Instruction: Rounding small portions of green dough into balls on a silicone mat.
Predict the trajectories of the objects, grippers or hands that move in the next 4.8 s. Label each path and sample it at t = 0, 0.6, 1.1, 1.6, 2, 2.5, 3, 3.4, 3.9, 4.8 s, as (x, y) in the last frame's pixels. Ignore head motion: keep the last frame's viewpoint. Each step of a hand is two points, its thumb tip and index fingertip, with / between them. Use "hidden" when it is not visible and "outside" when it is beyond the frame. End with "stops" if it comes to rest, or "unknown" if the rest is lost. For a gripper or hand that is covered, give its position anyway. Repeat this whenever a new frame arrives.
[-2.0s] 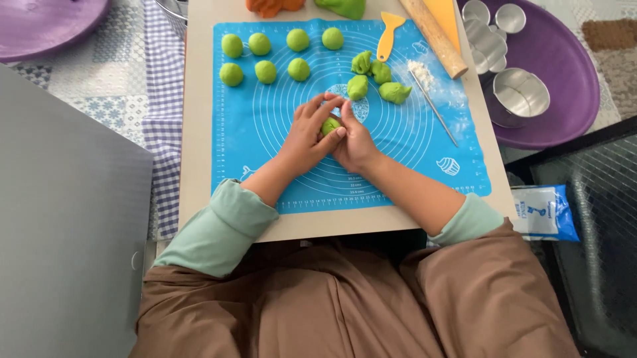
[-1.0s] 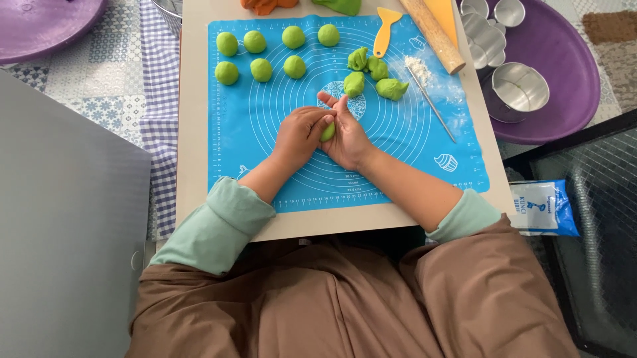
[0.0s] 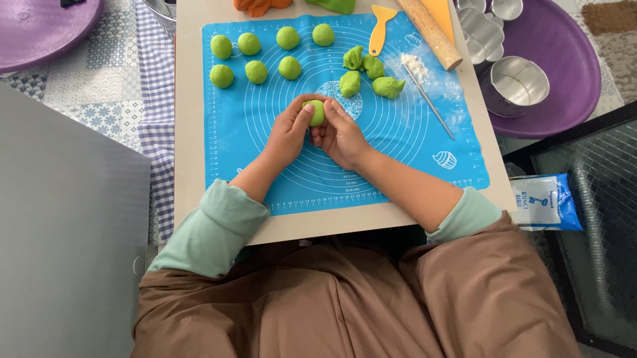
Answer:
green dough ball: (315, 112) (307, 114) (320, 118) (314, 116) (319, 110) (295, 110) (290, 113) (289, 116) (308, 104) (323, 58)
left hand: (311, 102)/(328, 92) (293, 100)/(315, 93) (314, 106)/(331, 98) (303, 103)/(323, 95) (322, 115)/(322, 86) (286, 98)/(299, 95) (277, 90)/(302, 91) (275, 93)/(300, 102) (272, 97)/(325, 96) (281, 96)/(290, 89)
right hand: (328, 103)/(314, 96) (320, 107)/(308, 93) (334, 99)/(311, 92) (327, 104)/(311, 92) (332, 98)/(315, 90) (320, 108)/(316, 89) (319, 110)/(314, 92) (307, 128)/(299, 109) (306, 113)/(297, 94) (342, 56)/(342, 43)

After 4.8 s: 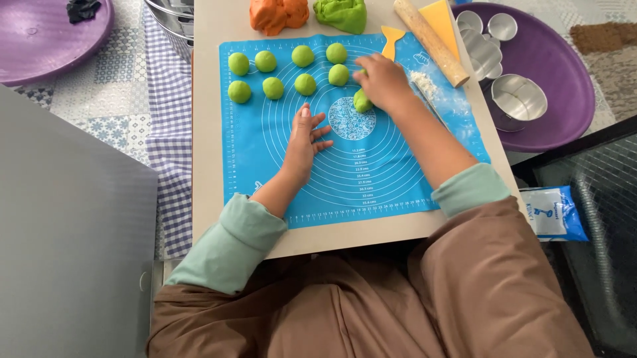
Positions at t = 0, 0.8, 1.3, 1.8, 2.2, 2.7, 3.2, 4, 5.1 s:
green dough portion: (366, 74) (352, 147) (351, 149) (350, 153) (357, 153) (339, 145) (360, 143) stops
left hand: (304, 110)/(308, 103) (358, 141)/(361, 120) (357, 141)/(363, 141) (355, 141)/(364, 135) (374, 167)/(366, 156) (336, 142)/(351, 136) (356, 145)/(364, 125) (344, 130)/(353, 150) (353, 145)/(361, 140)
right hand: (356, 73)/(356, 61) (345, 163)/(346, 130) (352, 170)/(346, 123) (362, 161)/(341, 131) (353, 154)/(338, 127) (346, 160)/(340, 128) (354, 146)/(347, 124) (349, 167)/(342, 120) (366, 140)/(342, 122)

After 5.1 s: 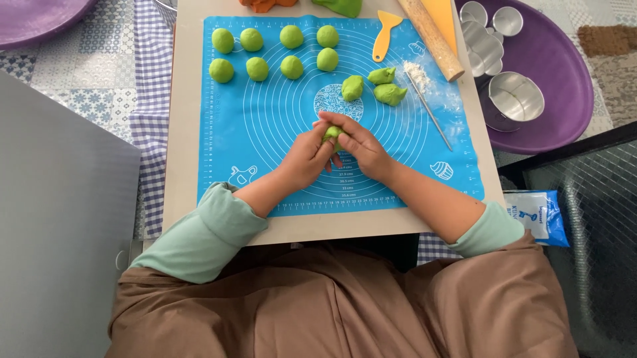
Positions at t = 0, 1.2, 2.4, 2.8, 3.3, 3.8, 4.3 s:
left hand: (332, 137)/(342, 132) (345, 154)/(350, 128) (325, 136)/(346, 122) (327, 144)/(337, 110) (335, 138)/(337, 107) (321, 122)/(329, 112) (328, 126)/(343, 120)
right hand: (343, 133)/(320, 112) (338, 142)/(320, 131) (338, 135)/(319, 121) (323, 142)/(328, 108) (341, 117)/(336, 134) (333, 138)/(333, 103) (341, 120)/(333, 116)

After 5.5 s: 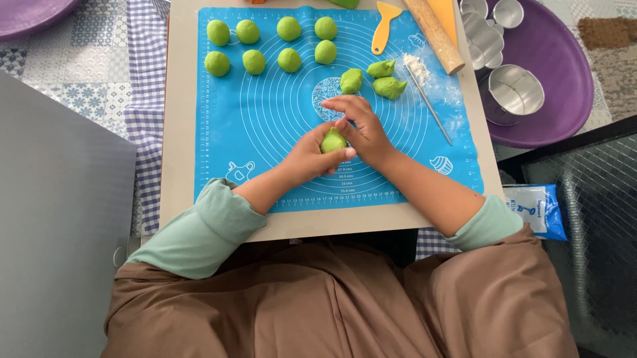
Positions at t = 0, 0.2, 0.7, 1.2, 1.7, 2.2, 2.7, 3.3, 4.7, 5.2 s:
green dough portion: (333, 142) (316, 131) (315, 130) (315, 133) (310, 130) (311, 129) (313, 123) (308, 123) (316, 135) (323, 131)
left hand: (353, 154)/(349, 136) (327, 124)/(335, 123) (312, 104)/(331, 120) (319, 114)/(335, 124) (324, 119)/(331, 123) (314, 108)/(329, 124) (308, 106)/(327, 106) (304, 115)/(319, 108) (308, 127)/(326, 105) (328, 121)/(334, 110)
right hand: (336, 123)/(322, 103) (337, 125)/(320, 111) (331, 133)/(319, 108) (332, 130)/(318, 110) (330, 131)/(318, 110) (329, 131)/(318, 111) (331, 133)/(323, 103) (328, 132)/(323, 104) (327, 141)/(321, 118) (325, 140)/(327, 107)

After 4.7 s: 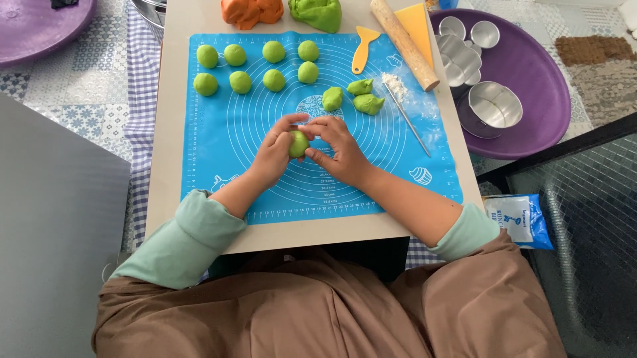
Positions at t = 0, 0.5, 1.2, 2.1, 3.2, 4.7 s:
green dough portion: (297, 144) (303, 140) (313, 146) (308, 149) hidden hidden
left hand: (290, 137)/(307, 116) (308, 131)/(314, 121) (322, 144)/(330, 132) (278, 119)/(316, 120) (248, 96)/(269, 92) (259, 99)/(275, 97)
right hand: (306, 150)/(300, 128) (305, 149)/(305, 118) (320, 148)/(320, 95) (299, 159)/(301, 142) (272, 151)/(287, 152) (320, 146)/(335, 149)

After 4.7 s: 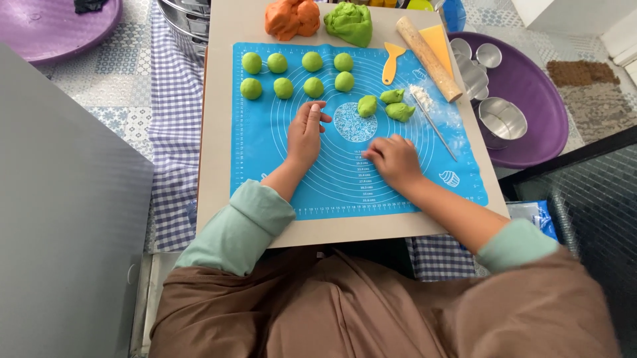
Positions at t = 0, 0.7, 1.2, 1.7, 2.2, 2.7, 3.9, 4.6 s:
green dough portion: hidden (373, 189) (377, 173) (381, 159) (384, 146) hidden hidden hidden
right hand: (362, 151)/(373, 154) (355, 187)/(357, 189) (324, 125)/(337, 127) (335, 171)/(339, 174) (363, 142)/(375, 136) (330, 153)/(342, 151) (365, 187)/(369, 185) (348, 155)/(352, 158)

